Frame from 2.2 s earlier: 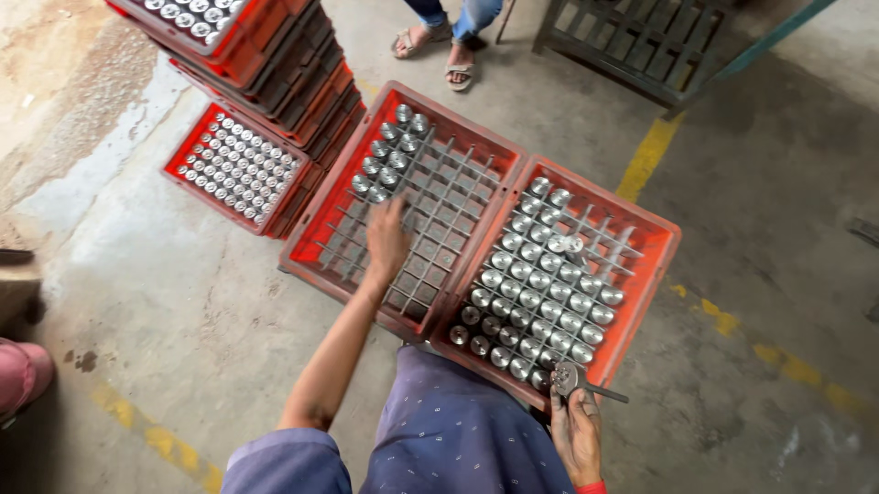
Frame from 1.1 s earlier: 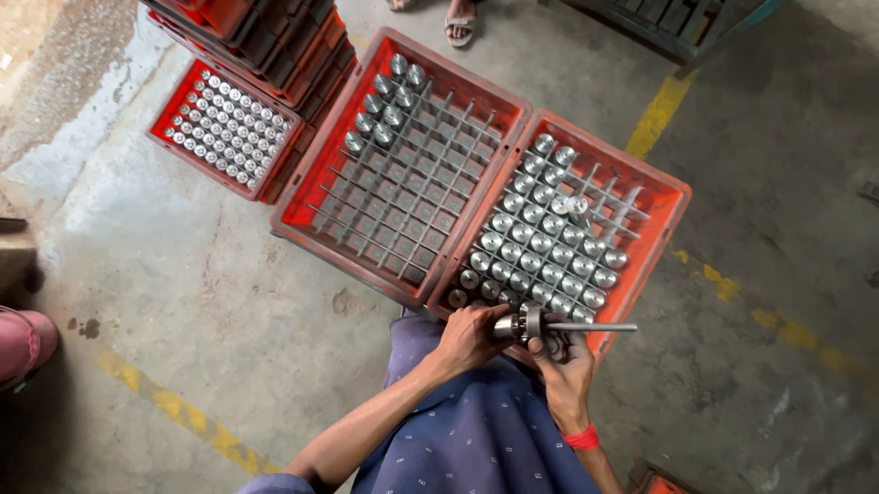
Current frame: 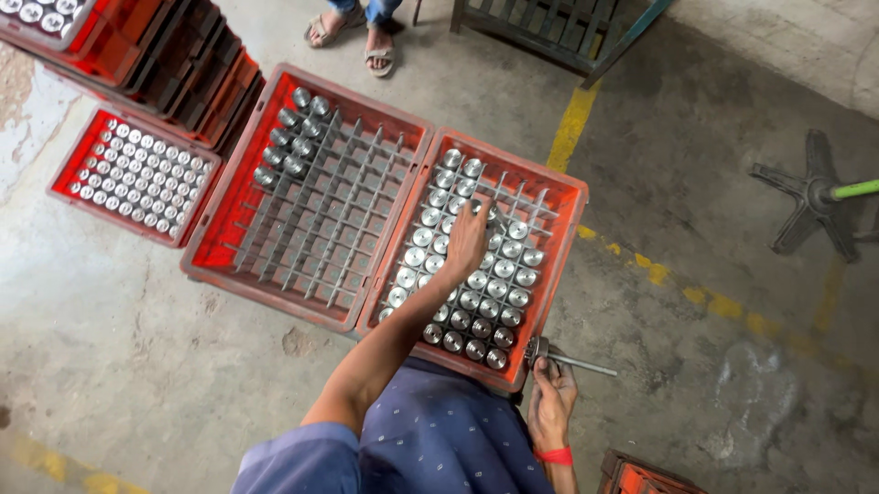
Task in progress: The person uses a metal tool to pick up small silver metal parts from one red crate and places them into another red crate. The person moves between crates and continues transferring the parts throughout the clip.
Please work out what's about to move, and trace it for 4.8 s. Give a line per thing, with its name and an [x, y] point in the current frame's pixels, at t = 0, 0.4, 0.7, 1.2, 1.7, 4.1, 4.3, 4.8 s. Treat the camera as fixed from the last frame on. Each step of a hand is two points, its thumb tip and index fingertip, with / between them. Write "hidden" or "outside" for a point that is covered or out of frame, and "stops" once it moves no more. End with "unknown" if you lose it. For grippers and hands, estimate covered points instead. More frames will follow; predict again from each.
metal pin gauge tool with rod handle: [547, 354] [553, 344] [515, 337] [485, 332] [481, 338] hidden [199, 298] [496, 307]
small silver metal cylinder: [265, 176] [265, 176] [265, 176] [288, 212] [450, 344] [542, 230] stops
small silver metal cylinder: [294, 165] [294, 165] [294, 165] [294, 165] [294, 165] [294, 165] [294, 165] [307, 198]
left hand: [489, 227]/[487, 198] [438, 222]/[435, 206] [288, 187]/[262, 160] [320, 236]/[316, 220] [453, 366]/[461, 335] [315, 178]/[291, 155] [314, 171]/[287, 150] [347, 213]/[332, 199]
right hand: [538, 364]/[546, 352] [545, 353]/[553, 341] [517, 347]/[525, 332] [476, 343]/[483, 328] [469, 356]/[481, 330] [265, 339]/[273, 307] [201, 314]/[219, 285] [478, 318]/[486, 299]

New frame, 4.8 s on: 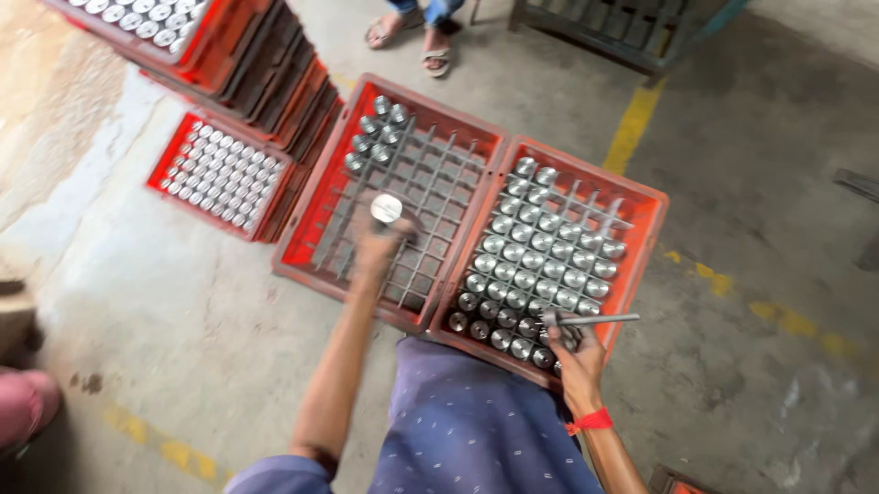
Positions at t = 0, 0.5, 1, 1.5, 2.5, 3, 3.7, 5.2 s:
metal pin gauge tool with rod handle: [560, 322] [544, 320] [554, 328] [622, 327] [569, 360] [533, 319] [608, 336] [550, 344]
small silver metal cylinder: [386, 210] [511, 324] [524, 330] [535, 224] [559, 205] stops
small silver metal cylinder: [353, 162] [353, 162] [353, 162] [353, 162] [349, 163] [471, 305] [528, 291] [579, 214]
small silver metal cylinder: [380, 152] [380, 152] [380, 152] [380, 152] [380, 152] [380, 152] [380, 152] [382, 199]
left hand: [421, 224]/[407, 210] [508, 335]/[513, 313] [524, 338]/[528, 319] [535, 243]/[527, 212] [367, 176]/[348, 156] [480, 319]/[479, 301] [530, 305]/[526, 278] [409, 217]/[404, 203]
right hand: [542, 332]/[550, 313] [534, 332]/[542, 316] [541, 342]/[552, 324] [607, 333]/[614, 320] [564, 367]/[572, 354] [527, 336]/[534, 319] [591, 351]/[602, 334] [540, 353]/[546, 340]

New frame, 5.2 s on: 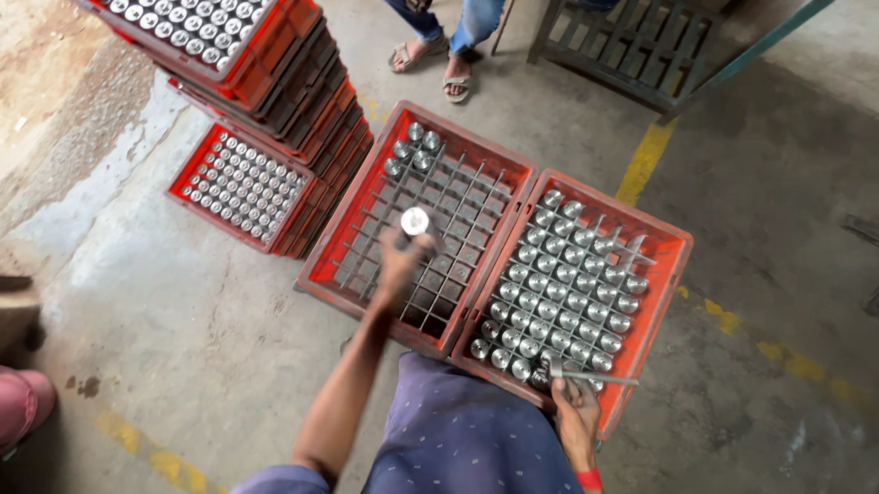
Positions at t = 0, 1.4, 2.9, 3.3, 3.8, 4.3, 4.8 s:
metal pin gauge tool with rod handle: [566, 372] [618, 402] [557, 364] [575, 399] [650, 395] [614, 403] [590, 404]
small silver metal cylinder: [415, 222] hidden [623, 257] stops
small silver metal cylinder: [393, 166] [393, 166] [520, 377] [547, 401] [597, 279] [642, 267] [642, 267]
left hand: [440, 242]/[435, 227] [602, 262]/[626, 243] [518, 393]/[520, 372] [544, 422]/[551, 390] [590, 298]/[583, 267] [575, 255]/[578, 240] [426, 176]/[412, 157]
right hand: [557, 380]/[562, 368] [604, 409]/[612, 398] [550, 382]/[559, 361] [567, 417]/[574, 387] [631, 408]/[647, 403] [604, 415]/[612, 400] [583, 412]/[592, 400]

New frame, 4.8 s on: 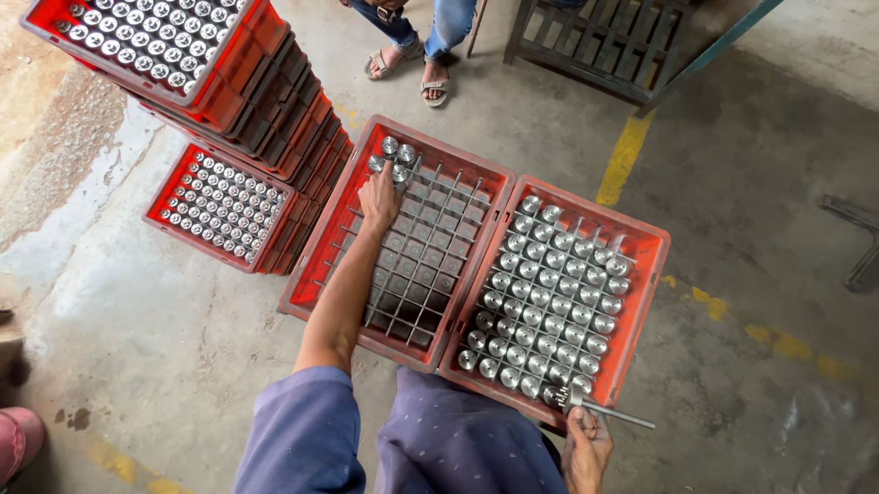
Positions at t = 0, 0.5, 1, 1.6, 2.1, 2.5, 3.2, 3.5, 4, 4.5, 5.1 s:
metal pin gauge tool with rod handle: [582, 402] [556, 373] [547, 377] [624, 373] [612, 394] [606, 392] [572, 383] [569, 383] [544, 361] [620, 362] [604, 393]
small silver metal cylinder: [398, 173] [429, 257] [518, 383] [553, 236] [573, 222] stops
small silver metal cylinder: [375, 163] [375, 163] [375, 163] [375, 163] [375, 163] [375, 163] [375, 163] [382, 199] [512, 369] [536, 312] [593, 230]
left hand: [406, 185]/[390, 166] [456, 280]/[447, 266] [522, 401]/[524, 374] [553, 253]/[546, 222] [587, 257]/[577, 236] [561, 248]/[549, 239] [386, 177]/[374, 155] [403, 217]/[392, 202] [513, 388]/[515, 367] [543, 327]/[538, 300] [523, 233]/[530, 222]
right hand: [576, 411]/[584, 397] [550, 387]/[559, 369] [537, 393]/[544, 368] [611, 386]/[623, 376] [602, 401]/[607, 390] [595, 400]/[601, 387] [565, 391]/[574, 379] [559, 388]/[567, 375] [536, 377]/[542, 355] [600, 372]/[613, 370] [594, 402]/[601, 391]

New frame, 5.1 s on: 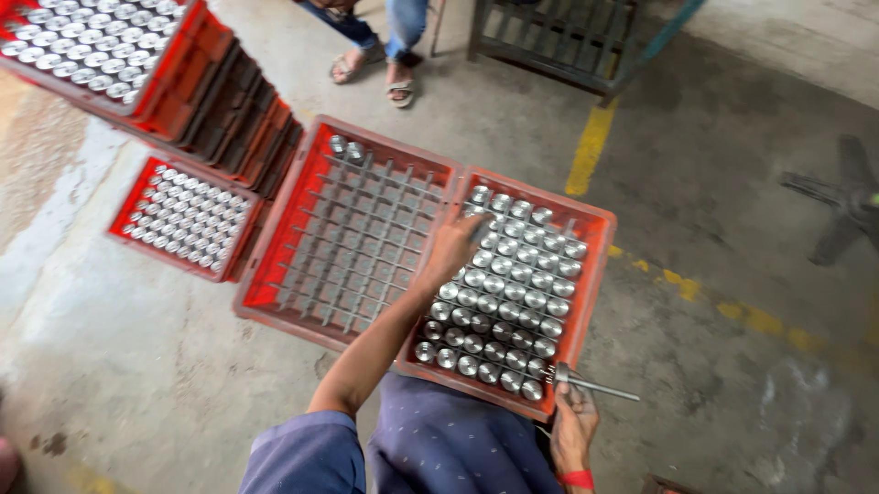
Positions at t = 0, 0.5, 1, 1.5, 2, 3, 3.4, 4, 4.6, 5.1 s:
metal pin gauge tool with rod handle: [570, 377] [550, 383] [535, 369] [502, 362] [573, 354] [553, 388] [532, 395] [499, 342] [515, 367] [598, 399]
small silver metal cylinder: [354, 151] [357, 151] [358, 212] [469, 374] [486, 326] [563, 224] stops
small silver metal cylinder: [338, 144] [338, 144] [338, 144] [338, 144] [338, 144] [338, 144] [335, 146] [451, 348] [485, 376] [568, 226]
left hand: [479, 225]/[485, 213] [360, 164]/[353, 144] [392, 230]/[387, 221] [480, 392]/[479, 363] [493, 339]/[495, 308] [342, 170]/[323, 131] [342, 154]/[331, 133] [458, 357]/[456, 338] [487, 387]/[484, 357] [551, 236]/[569, 214]
right hand: [560, 387]/[568, 375] [540, 391]/[553, 377] [526, 376]/[534, 362] [496, 380]/[501, 353] [558, 371]/[570, 354] [543, 397]/[554, 381] [524, 403]/[535, 391] [492, 362]/[499, 342] [514, 380]/[520, 358] [581, 409]/[594, 398]

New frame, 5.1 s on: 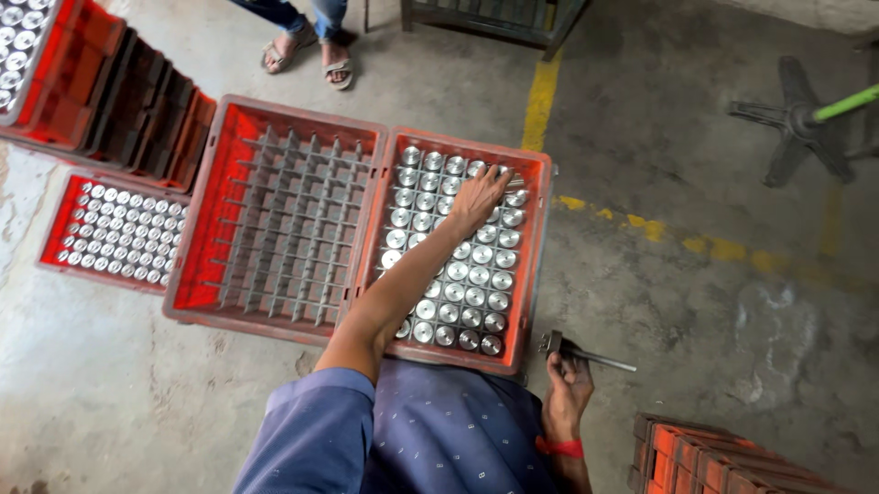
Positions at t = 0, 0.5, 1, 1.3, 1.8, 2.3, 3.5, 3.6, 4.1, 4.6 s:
metal pin gauge tool with rod handle: [566, 347] [548, 345] [537, 373] [489, 406] hidden hidden hidden hidden hidden hidden
red plastic crate with divider grid: [453, 250] [453, 250] [453, 250] [463, 253] [450, 241] [469, 331] [493, 412] [511, 421] outside outside
left hand: [497, 191]/[510, 166] [483, 172]/[477, 161] [454, 188]/[462, 178] [413, 344]/[416, 316] [434, 321]/[436, 288] [466, 418]/[471, 375] [397, 365]/[394, 373] [413, 384]/[412, 388] [610, 463]/[599, 465] outside
right hand: [551, 360]/[563, 347] [563, 347]/[545, 333] [536, 368]/[538, 365] [496, 377]/[473, 392] [432, 308]/[448, 320] [510, 385]/[526, 379] [572, 459]/[572, 439] [593, 468]/[594, 452] outside outside

